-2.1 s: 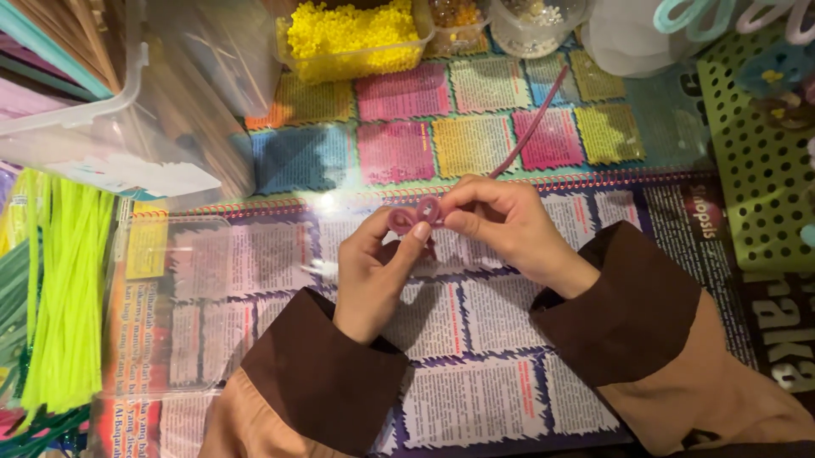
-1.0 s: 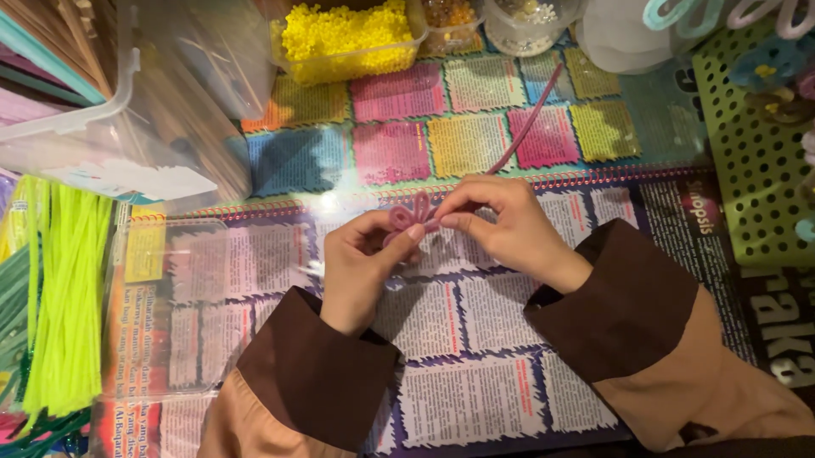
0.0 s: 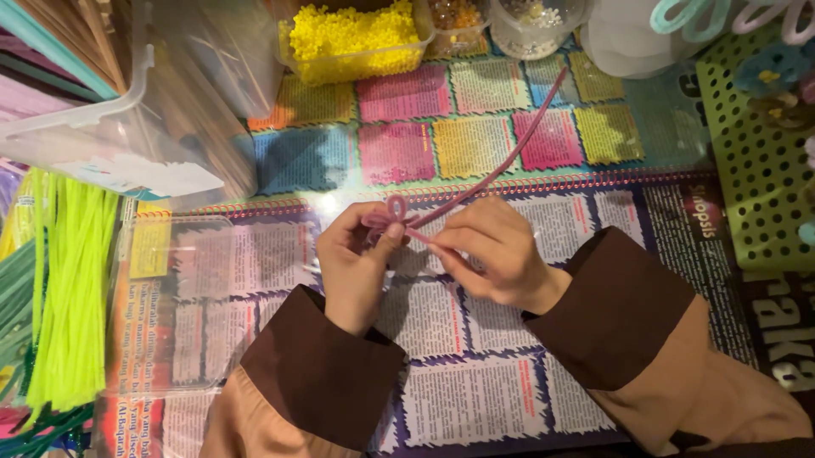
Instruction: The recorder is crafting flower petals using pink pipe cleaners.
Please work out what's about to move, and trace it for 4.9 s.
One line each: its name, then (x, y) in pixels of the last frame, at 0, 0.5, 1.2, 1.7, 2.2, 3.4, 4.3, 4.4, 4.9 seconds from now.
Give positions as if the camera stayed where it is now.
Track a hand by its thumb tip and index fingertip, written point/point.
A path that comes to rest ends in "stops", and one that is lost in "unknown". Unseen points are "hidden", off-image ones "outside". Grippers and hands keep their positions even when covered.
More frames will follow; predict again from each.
pink pipe cleaner flower: (393, 220) (413, 217) (404, 217) (400, 218) (420, 228) (432, 233) (434, 234) (434, 234) (445, 243)
left hand: (400, 225)/(394, 214) (412, 231)/(412, 231) (408, 229)/(410, 228) (402, 228)/(400, 229) (414, 233)/(413, 229) (434, 237)/(437, 234) (435, 240)/(437, 234) (433, 238)/(436, 235) (443, 250)/(448, 251)
right hand: (436, 244)/(444, 235) (446, 235)/(434, 223) (442, 251)/(425, 226) (432, 258)/(415, 225) (439, 219)/(430, 191) (470, 219)/(454, 216) (465, 211)/(448, 203) (462, 216)/(446, 205) (468, 218)/(452, 216)

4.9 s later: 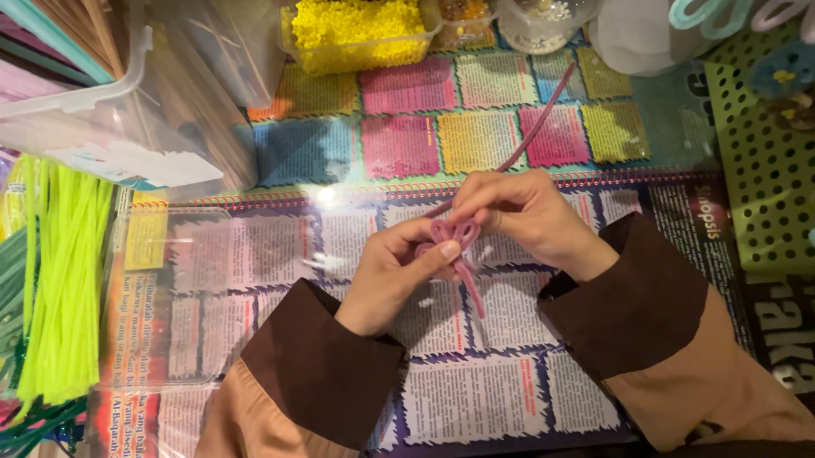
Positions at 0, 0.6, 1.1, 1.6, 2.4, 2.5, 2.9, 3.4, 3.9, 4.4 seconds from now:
pink pipe cleaner flower: (451, 239) (453, 244) (418, 214) (405, 222) (409, 215) (413, 215) (404, 216) (406, 216) (398, 215) (406, 220)
left hand: (448, 246)/(453, 247) (453, 254)/(457, 247) (421, 223)/(421, 220) (413, 226)/(414, 219) (413, 222)/(418, 219) (417, 222)/(422, 220) (415, 224)/(411, 212) (413, 226)/(416, 219) (408, 222)/(403, 210) (417, 229)/(412, 213)
right hand: (475, 214)/(458, 212) (477, 227)/(461, 229) (449, 239)/(443, 215) (446, 236)/(434, 226) (431, 261)/(426, 247) (430, 260)/(429, 247) (447, 219)/(442, 212) (450, 226)/(434, 223) (435, 234)/(429, 231) (447, 232)/(446, 230)

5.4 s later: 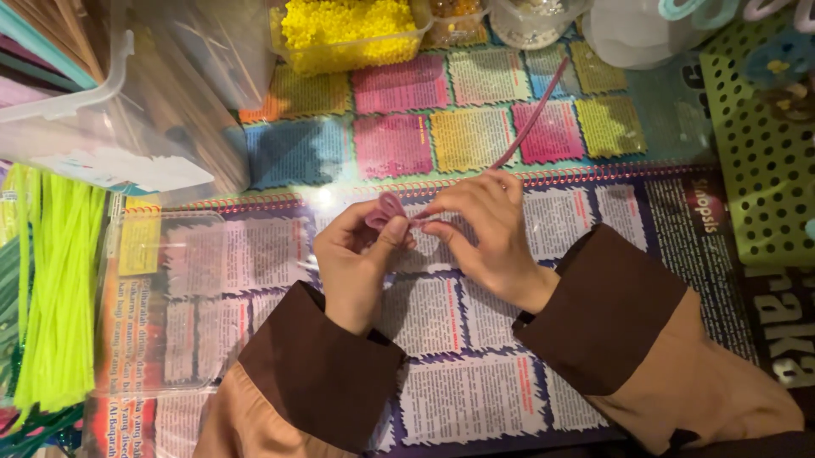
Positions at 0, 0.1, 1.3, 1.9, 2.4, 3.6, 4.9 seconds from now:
pink pipe cleaner flower: (388, 214) (388, 212) (415, 224) (421, 225) (425, 239) (415, 204) (422, 147)
long pink pipe cleaner: (514, 145) (514, 145) (514, 145) (514, 145) (514, 145) (514, 145) (559, 184)
left hand: (401, 221)/(398, 211) (397, 218)/(396, 212) (415, 222)/(426, 217) (414, 220)/(428, 224) (409, 222)/(418, 215) (405, 216)/(413, 199) (371, 184)/(372, 172)
right hand: (428, 227)/(435, 211) (430, 225)/(435, 216) (451, 212)/(442, 208) (458, 211)/(441, 211) (455, 215)/(441, 214) (453, 212)/(442, 208) (446, 214)/(446, 199)

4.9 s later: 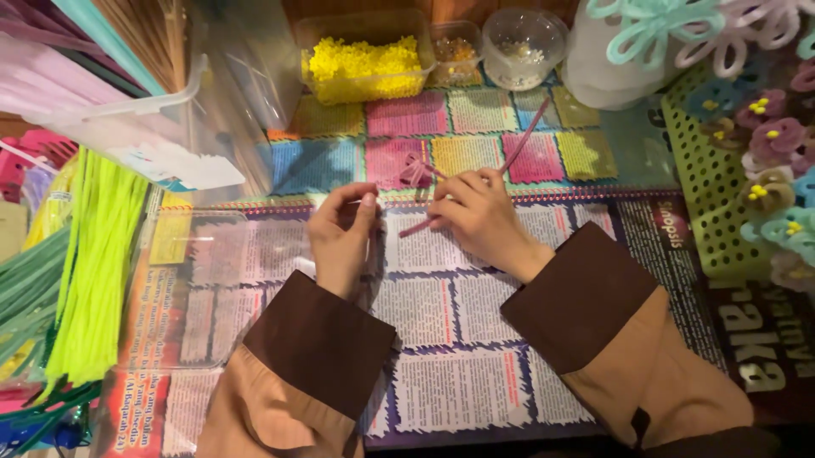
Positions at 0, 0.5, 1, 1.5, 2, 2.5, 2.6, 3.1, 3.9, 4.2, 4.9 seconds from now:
long pink pipe cleaner: (500, 170) (512, 172) (446, 190) (458, 218) (453, 223) (361, 223) (323, 273) (360, 293) (380, 298) (356, 302) (378, 310)
left hand: (370, 197)/(371, 188) (412, 235)/(420, 236) (410, 242)/(414, 237) (408, 224)/(411, 217) (409, 222)/(412, 219) (351, 211)/(350, 199) (343, 206)/(352, 197) (411, 243)/(418, 243) (416, 234)/(421, 235) (408, 242)/(421, 247) (424, 243)/(424, 224)
right hand: (433, 222)/(432, 207) (445, 215)/(444, 210) (455, 189)/(450, 180) (424, 208)/(423, 192) (425, 219)/(420, 206) (424, 216)/(420, 197) (441, 197)/(435, 182) (426, 230)/(424, 221) (431, 213)/(427, 190) (438, 230)/(427, 221) (438, 215)/(442, 204)

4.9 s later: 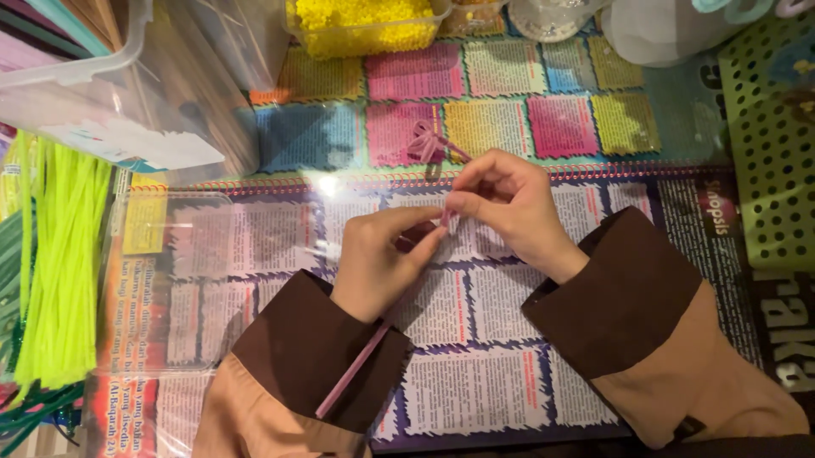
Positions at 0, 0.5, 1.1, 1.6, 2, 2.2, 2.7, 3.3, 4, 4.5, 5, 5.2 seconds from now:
pink pipe cleaner flower: (428, 142) (428, 142) (428, 142) (428, 142) (428, 142) (428, 142) (428, 142) (428, 142) (428, 142) (428, 142) (415, 146) (426, 123)
long pink pipe cleaner: (386, 323) (443, 260) (449, 233) (432, 232) (422, 198) (431, 203) (430, 210) (422, 205) (430, 207) (433, 205) (389, 179) (369, 171)
left hand: (440, 234)/(440, 211) (402, 201)/(401, 195) (425, 218)/(424, 215) (434, 224)/(434, 225) (415, 209)/(423, 209) (422, 215)/(433, 215) (425, 227)/(436, 214) (413, 213)/(421, 207) (423, 221)/(431, 222) (424, 221)/(430, 228) (391, 196)/(397, 197) (369, 185)/(380, 183)
right hand: (457, 199)/(462, 185) (432, 234)/(431, 192) (461, 178)/(457, 173) (458, 187)/(458, 179) (454, 189)/(447, 166) (471, 186)/(451, 169) (458, 207)/(448, 184) (474, 200)/(446, 187) (469, 199)/(447, 180) (459, 202)/(447, 197) (435, 149)/(429, 142) (437, 144)/(439, 145)

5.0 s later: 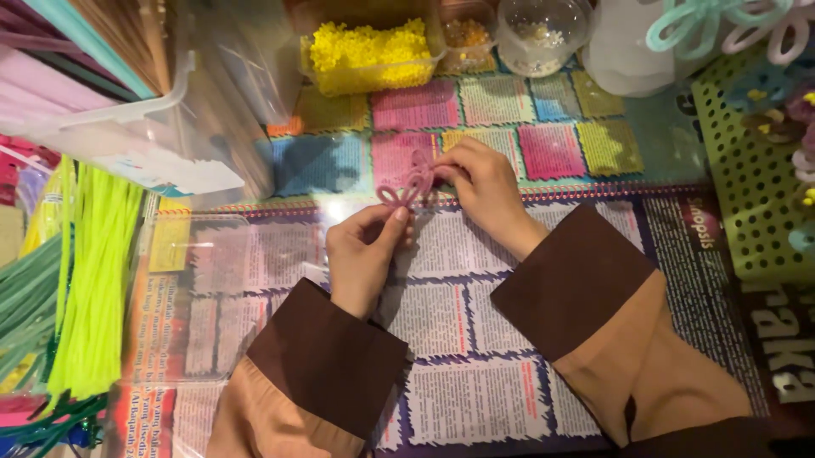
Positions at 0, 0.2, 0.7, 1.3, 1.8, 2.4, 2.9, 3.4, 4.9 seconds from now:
pink pipe cleaner flower: (423, 169) (432, 149) (425, 167) (419, 182) (431, 149) (431, 157) stops
long pink pipe cleaner: (400, 200) (381, 192) (390, 193) (387, 195) (386, 188) (406, 196) (420, 206) (397, 239) (420, 254)
left hand: (401, 215)/(407, 215) (381, 205)/(391, 204) (396, 207)/(402, 206) (396, 208)/(401, 202) (389, 204)/(397, 202) (395, 207)/(406, 206) (386, 205)/(387, 194) (343, 195)/(340, 191) (400, 212)/(395, 192)
right hand: (441, 172)/(435, 166) (442, 167)/(444, 169) (428, 183)/(430, 176) (417, 201)/(414, 185) (445, 161)/(447, 159) (432, 183)/(428, 177) (437, 187)/(434, 186) (413, 243)/(406, 235) (416, 206)/(406, 190)

